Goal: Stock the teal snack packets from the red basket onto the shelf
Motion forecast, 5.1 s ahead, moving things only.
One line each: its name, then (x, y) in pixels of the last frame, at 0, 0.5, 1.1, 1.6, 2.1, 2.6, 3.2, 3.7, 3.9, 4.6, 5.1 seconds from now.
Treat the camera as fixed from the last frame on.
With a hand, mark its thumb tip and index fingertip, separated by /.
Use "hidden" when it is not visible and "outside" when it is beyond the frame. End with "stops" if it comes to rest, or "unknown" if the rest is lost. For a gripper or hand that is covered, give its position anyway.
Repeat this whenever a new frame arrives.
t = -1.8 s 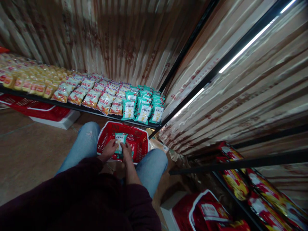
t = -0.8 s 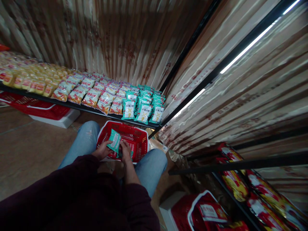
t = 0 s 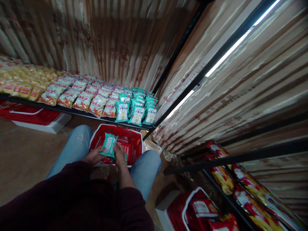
teal snack packet: (109, 145) (109, 146) (111, 146) (115, 145) (122, 139) (132, 135) (139, 131) (146, 124) (148, 122) (153, 118) (154, 118)
left hand: (107, 150)/(109, 145) (107, 149)/(108, 142) (108, 149)/(110, 143) (109, 148)/(109, 143) (123, 143)/(120, 139) (132, 138)/(129, 133) (138, 134)/(137, 129) (144, 128)/(142, 124) (146, 125)/(143, 121) (150, 122)/(146, 113) (151, 121)/(149, 113)
right hand: (113, 147)/(115, 144) (113, 149)/(114, 146) (112, 146)/(112, 146) (119, 148)/(118, 144) (127, 144)/(126, 139) (138, 141)/(141, 136) (139, 139)/(143, 135) (145, 134)/(149, 129) (146, 133)/(151, 127) (145, 130)/(152, 125) (146, 129)/(152, 122)

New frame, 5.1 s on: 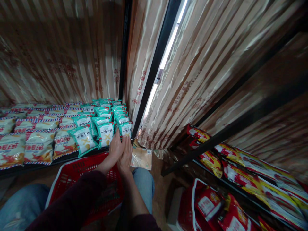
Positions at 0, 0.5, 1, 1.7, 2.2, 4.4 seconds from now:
teal snack packet: (112, 191) (112, 191) (112, 191) (112, 191) (112, 191) (92, 197)
left hand: (124, 135)/(119, 127) (123, 136)/(117, 129) (124, 136)/(119, 129) (124, 139)/(120, 129) (122, 145)/(119, 135) (86, 183)/(92, 181)
right hand: (121, 148)/(126, 137) (120, 148)/(125, 137) (123, 147)/(127, 138) (124, 146)/(123, 139) (124, 146)/(126, 137) (98, 180)/(96, 185)

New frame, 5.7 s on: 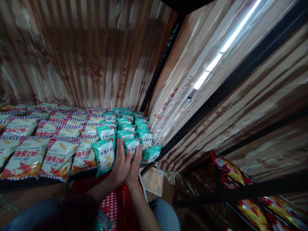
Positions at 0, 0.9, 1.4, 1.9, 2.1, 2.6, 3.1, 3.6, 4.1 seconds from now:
teal snack packet: (152, 154) (152, 154) (151, 155) (150, 149) (148, 147) (148, 145) (147, 144) (147, 146) (148, 149)
right hand: (130, 157)/(139, 148) (129, 160)/(136, 151) (140, 172)/(150, 162) (142, 155)/(147, 145) (143, 153)/(145, 143) (142, 151)/(144, 141) (143, 147)/(145, 138) (142, 151)/(149, 141) (139, 160)/(144, 149)

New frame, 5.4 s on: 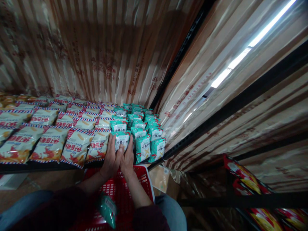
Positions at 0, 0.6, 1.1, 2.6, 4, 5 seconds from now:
teal snack packet: (143, 148) (143, 148) (143, 148) (140, 141) (139, 146) (141, 145)
left hand: (121, 148)/(115, 135) (119, 146)/(111, 133) (119, 150)/(113, 136) (121, 150)/(125, 138) (125, 153)/(129, 142) (136, 163)/(141, 155)
right hand: (122, 146)/(132, 136) (123, 146)/(132, 137) (123, 147)/(131, 138) (135, 143)/(142, 134) (136, 153)/(141, 143) (140, 160)/(145, 149)

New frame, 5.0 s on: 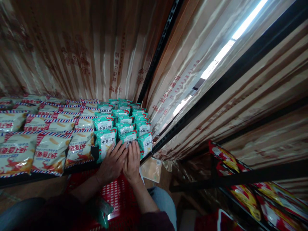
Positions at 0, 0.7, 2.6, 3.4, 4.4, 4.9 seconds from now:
teal snack packet: (129, 141) (130, 143) (132, 152) (131, 145) (129, 141) (127, 145)
left hand: (124, 160)/(129, 152) (125, 161)/(132, 151) (112, 99)/(112, 100) (111, 162)/(115, 148) (111, 161)/(115, 148) (114, 161)/(118, 149)
right hand: (128, 157)/(130, 146) (136, 151)/(140, 142) (123, 100)/(122, 99) (125, 152)/(127, 138) (125, 146)/(130, 135) (131, 154)/(136, 144)

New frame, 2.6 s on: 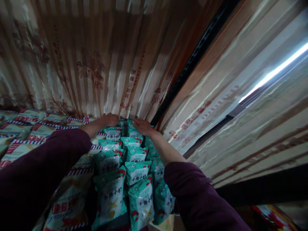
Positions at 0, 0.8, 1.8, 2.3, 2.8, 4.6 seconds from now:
teal snack packet: (165, 201) (165, 201) (165, 201) (165, 201) (161, 192) (160, 202)
teal snack packet: (142, 204) (140, 194) (138, 188) (136, 196) stops
teal snack packet: (111, 196) (107, 193) (107, 190) (107, 190) (107, 190) (106, 197)
left hand: (120, 120)/(119, 120) outside/(120, 215) outside/(119, 208) outside/(124, 208) outside/(125, 213) outside
right hand: (133, 123)/(131, 120) outside/(143, 208) (135, 209)/(145, 190) (144, 224)/(154, 210) (151, 217)/(154, 196) outside

